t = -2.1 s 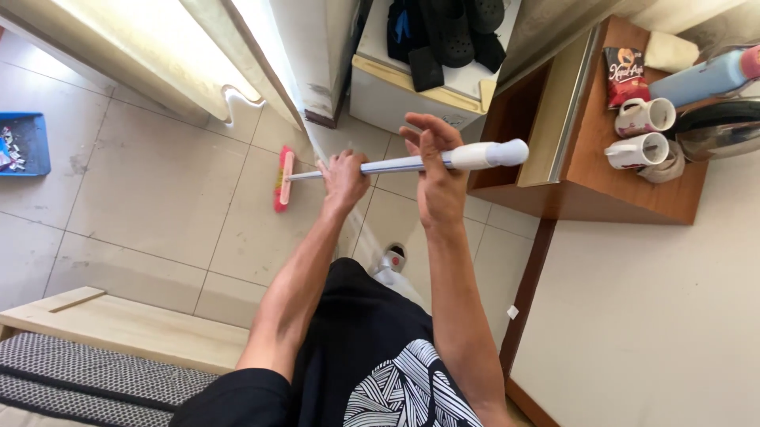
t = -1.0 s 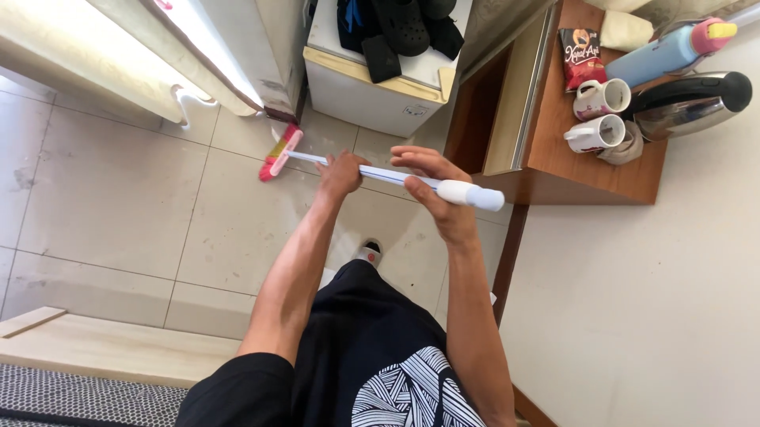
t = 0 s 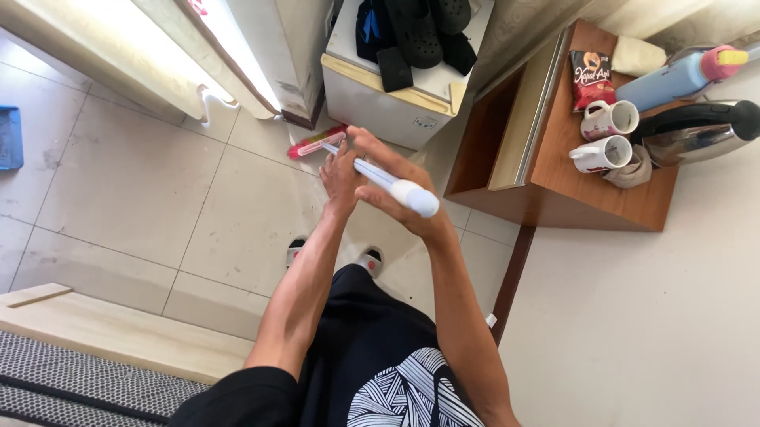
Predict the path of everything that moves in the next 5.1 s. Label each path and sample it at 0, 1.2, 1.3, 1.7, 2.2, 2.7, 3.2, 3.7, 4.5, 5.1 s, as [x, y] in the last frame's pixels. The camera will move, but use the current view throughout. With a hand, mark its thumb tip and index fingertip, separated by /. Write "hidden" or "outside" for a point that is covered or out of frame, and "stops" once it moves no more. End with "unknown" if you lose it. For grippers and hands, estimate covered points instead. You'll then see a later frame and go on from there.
pink broom with pale blue handle: [366, 170] [351, 151] [352, 153] [344, 152] [361, 146] [408, 152] [410, 158] [380, 152] [288, 167] [284, 178]
left hand: [364, 164]/[357, 150] [358, 157]/[355, 144] [356, 159]/[355, 149] [341, 162]/[342, 152] [369, 158]/[364, 148] [414, 164]/[407, 139] [418, 165]/[414, 151] [379, 167]/[382, 164] [296, 178]/[300, 172] [308, 179]/[306, 165]
right hand: [357, 194]/[355, 152] [340, 135]/[336, 110] [343, 126]/[347, 98] [351, 116]/[366, 94] [371, 118]/[373, 90] [384, 152]/[374, 129] [398, 132]/[394, 123] [384, 101]/[386, 81] [282, 126]/[282, 111] [273, 145]/[274, 119]

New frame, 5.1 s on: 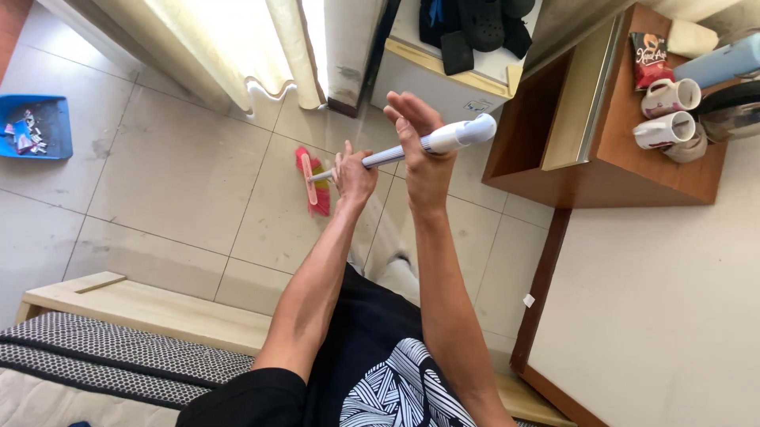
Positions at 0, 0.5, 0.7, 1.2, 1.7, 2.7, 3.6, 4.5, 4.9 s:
pink broom with pale blue handle: [373, 160] [418, 179] [447, 197] [451, 234] [422, 233] [305, 205] [296, 201] [416, 212] [416, 212]
left hand: [376, 165]/[373, 151] [417, 177]/[411, 160] [444, 194]/[439, 185] [447, 227]/[442, 217] [420, 228]/[417, 218] [321, 206]/[324, 193] [310, 200]/[312, 192] [420, 206]/[415, 201] [425, 206]/[421, 203]
right hand: [403, 121]/[408, 95] [470, 143]/[470, 110] [496, 167]/[496, 133] [479, 215]/[476, 190] [436, 217]/[433, 194] [303, 182]/[303, 160] [289, 181]/[288, 161] [454, 188]/[447, 161] [421, 185]/[414, 164]

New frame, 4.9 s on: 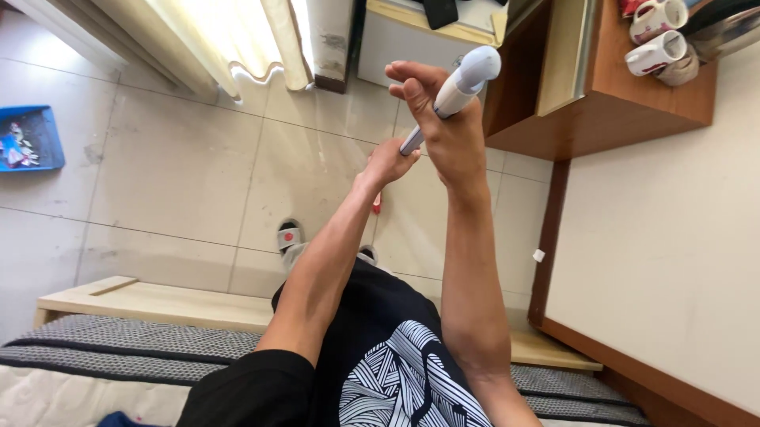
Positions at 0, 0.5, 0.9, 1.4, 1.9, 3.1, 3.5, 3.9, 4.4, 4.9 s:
pink broom with pale blue handle: [410, 145] [354, 133] [311, 127] [264, 124] [256, 125] [409, 135] [410, 137] [361, 137] [300, 124] [231, 117]
left hand: [419, 151]/[415, 150] [370, 146]/[366, 146] [331, 144]/[331, 140] [288, 142]/[294, 134] [283, 138]/[284, 137] [420, 149]/[412, 149] [415, 151]/[410, 151] [380, 153]/[369, 150] [324, 145]/[325, 144] [266, 139]/[274, 135]
right hand: [408, 81]/[400, 66] [345, 64]/[341, 49] [285, 62]/[283, 48] [220, 65]/[220, 48] [219, 72]/[215, 52] [407, 73]/[404, 48] [409, 79]/[409, 53] [330, 78]/[334, 45] [247, 58]/[263, 23] [147, 42]/outside

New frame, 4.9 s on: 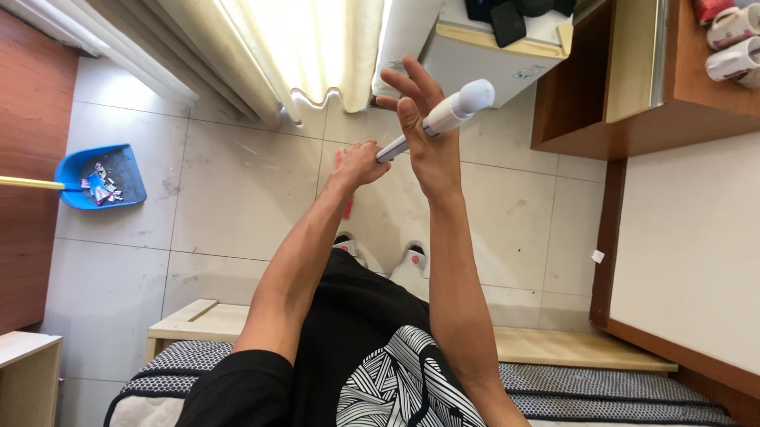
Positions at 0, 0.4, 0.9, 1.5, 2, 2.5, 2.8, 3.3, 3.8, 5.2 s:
pink broom with pale blue handle: [387, 153] [366, 160] [407, 160] [509, 192] [527, 212] [486, 215] [455, 212] [401, 200] [378, 192] [471, 175]
left hand: [385, 166]/[389, 161] [366, 168]/[368, 163] [407, 168]/[397, 169] [496, 191]/[480, 190] [507, 209]/[497, 208] [472, 208]/[455, 201] [446, 210]/[436, 207] [391, 202]/[391, 199] [366, 193]/[372, 196] [460, 182]/[448, 180]
right hand: [402, 105]/[407, 61] [382, 121]/[383, 78] [448, 110]/[440, 74] [576, 163]/[559, 139] [581, 190]/[566, 172] [532, 192]/[518, 171] [489, 188]/[479, 164] [432, 171]/[425, 147] [408, 159]/[401, 138] [526, 132]/[517, 108]

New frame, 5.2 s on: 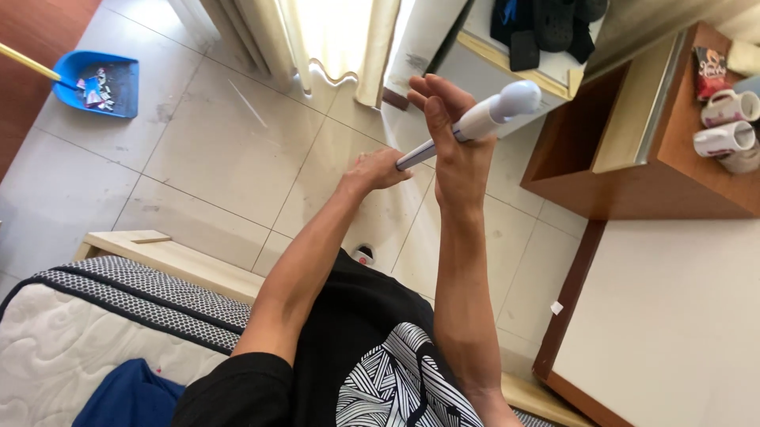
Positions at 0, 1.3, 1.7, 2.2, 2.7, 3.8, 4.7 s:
pink broom with pale blue handle: [407, 160] [352, 137] [309, 122] [303, 120] [315, 125] [412, 144] [344, 111]
left hand: [411, 177]/[403, 173] [356, 156]/[360, 154] [314, 140]/[319, 140] [312, 137]/[314, 138] [322, 141]/[323, 137] [428, 162]/[417, 166] [360, 137]/[359, 136]
right hand: [430, 105]/[430, 83] [358, 75]/[356, 62] [310, 68]/[313, 57] [299, 66]/[301, 54] [320, 71]/[323, 59] [421, 64]/[417, 54] [324, 28]/[326, 27]

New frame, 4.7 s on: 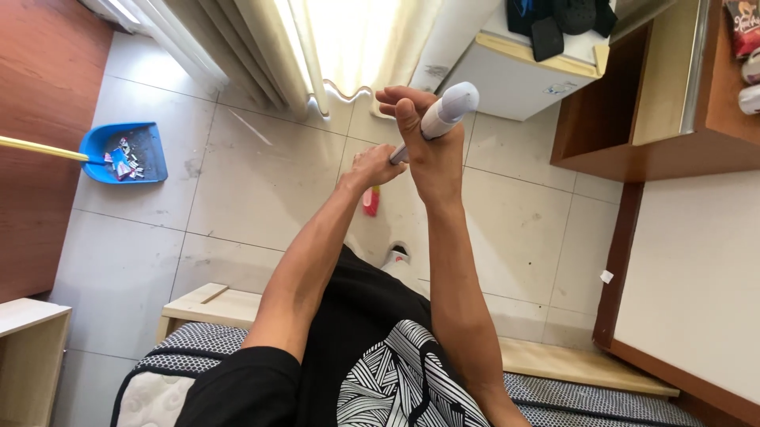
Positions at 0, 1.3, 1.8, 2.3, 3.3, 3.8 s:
pink broom with pale blue handle: [398, 155] [352, 135] [421, 162] [454, 179] [379, 172] [346, 160]
left hand: [404, 167]/[400, 165] [359, 148]/[359, 143] [425, 168]/[418, 166] [454, 187]/[453, 184] [386, 183]/[387, 180] [356, 174]/[357, 172]
right hand: [402, 103]/[391, 93] [374, 77]/[366, 68] [459, 110]/[443, 94] [480, 128]/[462, 114] [387, 128]/[384, 105] [344, 113]/[347, 90]

